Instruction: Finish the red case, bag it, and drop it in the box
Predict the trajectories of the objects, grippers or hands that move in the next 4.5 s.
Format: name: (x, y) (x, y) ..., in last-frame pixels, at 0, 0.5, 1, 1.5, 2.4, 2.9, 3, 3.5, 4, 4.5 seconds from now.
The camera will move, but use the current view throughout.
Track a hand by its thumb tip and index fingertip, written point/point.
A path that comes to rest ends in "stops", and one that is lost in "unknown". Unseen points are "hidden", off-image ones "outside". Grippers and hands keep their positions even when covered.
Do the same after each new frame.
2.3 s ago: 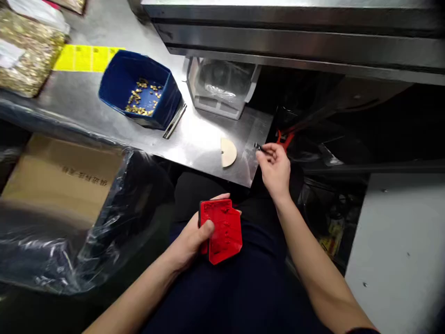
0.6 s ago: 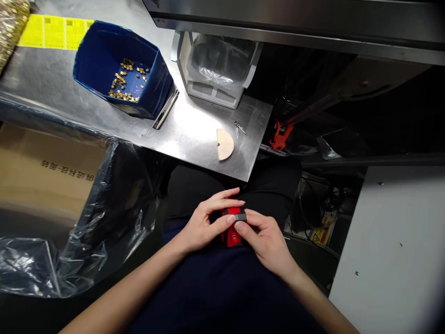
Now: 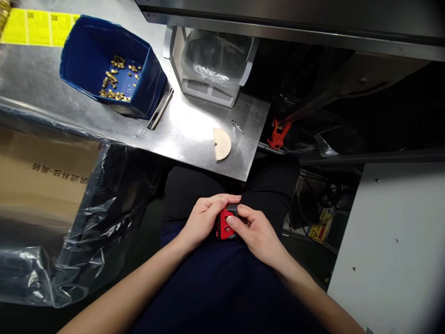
red and black plastic case: (227, 224) (228, 207) (223, 216) (213, 214) (186, 259) (194, 262) (193, 264) (192, 265) (186, 263) (185, 261)
half-round wooden piece: (222, 144) (222, 144) (222, 144) (222, 144) (209, 270) (209, 259) (216, 265) (211, 269) (208, 269) (202, 246)
left hand: (229, 198)/(241, 200) (222, 192)/(228, 175) (220, 186)/(230, 189) (196, 180)/(221, 179) (181, 216)/(201, 222) (192, 219)/(209, 226) (192, 219)/(208, 226) (190, 220)/(207, 225) (187, 218)/(205, 225) (185, 220)/(202, 227)
right hand: (227, 218)/(226, 226) (231, 209)/(225, 207) (224, 217)/(220, 217) (230, 210)/(222, 220) (213, 281)/(221, 280) (212, 273)/(223, 272) (213, 271)/(223, 271) (209, 271)/(218, 270) (204, 276)/(213, 273) (196, 266)/(210, 263)

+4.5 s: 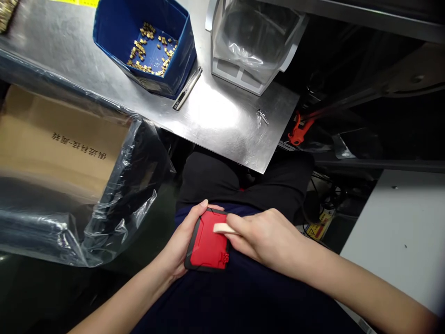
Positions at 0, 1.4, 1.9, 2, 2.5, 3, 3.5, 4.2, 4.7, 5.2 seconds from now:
red and black plastic case: (209, 239) (198, 239) (189, 213) (190, 212) (201, 213) (200, 216) (227, 233) (187, 230) (213, 205) (215, 199)
half-round wooden piece: (225, 228) (226, 246) (228, 121) stops
orange air blow gun: (300, 130) (300, 130) (300, 130) (298, 131) (294, 149) (243, 218) (275, 202) (253, 220) (293, 137) (294, 127)
left hand: (209, 202)/(222, 211) (196, 199)/(213, 204) (170, 188)/(192, 182) (173, 186)/(193, 181) (188, 193)/(196, 184) (194, 198)/(202, 185) (224, 259)/(237, 199) (170, 203)/(198, 197) (215, 187)/(213, 179) (213, 178)/(212, 173)
right hand: (222, 245)/(233, 244) (227, 245)/(236, 244) (279, 125)/(274, 120) (308, 132)/(303, 122) (299, 150)/(290, 142) (257, 223)/(255, 219) (277, 216)/(298, 214) (261, 220)/(258, 215) (299, 135)/(291, 130) (296, 131)/(292, 117)

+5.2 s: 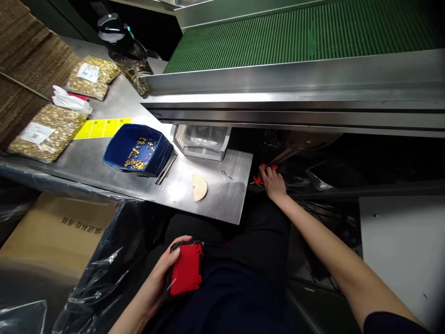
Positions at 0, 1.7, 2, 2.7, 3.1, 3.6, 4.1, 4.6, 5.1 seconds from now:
red and black plastic case: (186, 268) (225, 203) (225, 203) (225, 203) (225, 203) (225, 203) (225, 203) (225, 203) (225, 208)
small clear plastic bag: hidden hidden (210, 162) (277, 248) (276, 222) (283, 218) (275, 225) (253, 233) (197, 255)

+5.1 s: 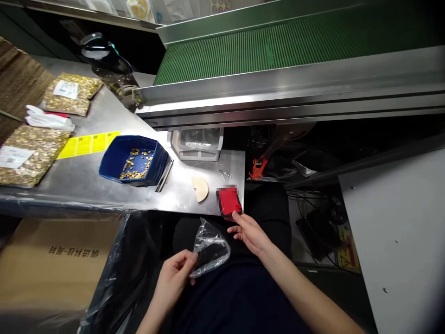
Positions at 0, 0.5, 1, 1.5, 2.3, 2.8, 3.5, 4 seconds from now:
red and black plastic case: (229, 201) (240, 234) (246, 231) (245, 226) (236, 214) (235, 232) outside (114, 238)
small clear plastic bag: (210, 250) (222, 233) (233, 219) (242, 220) (233, 212) (236, 233) (130, 319) (117, 237)
left hand: (199, 252)/(194, 269) (210, 235)/(201, 257) (219, 230)/(220, 235) (246, 243)/(251, 238) (225, 204)/(224, 207) (232, 232)/(242, 230) outside/(145, 283) (115, 223)/(111, 225)
right hand: (234, 211)/(230, 216) (247, 248)/(245, 244) (249, 241)/(249, 244) (247, 236)/(247, 239) (247, 222)/(241, 222) (246, 236)/(237, 237) (257, 204)/(261, 202) (250, 216)/(254, 212)

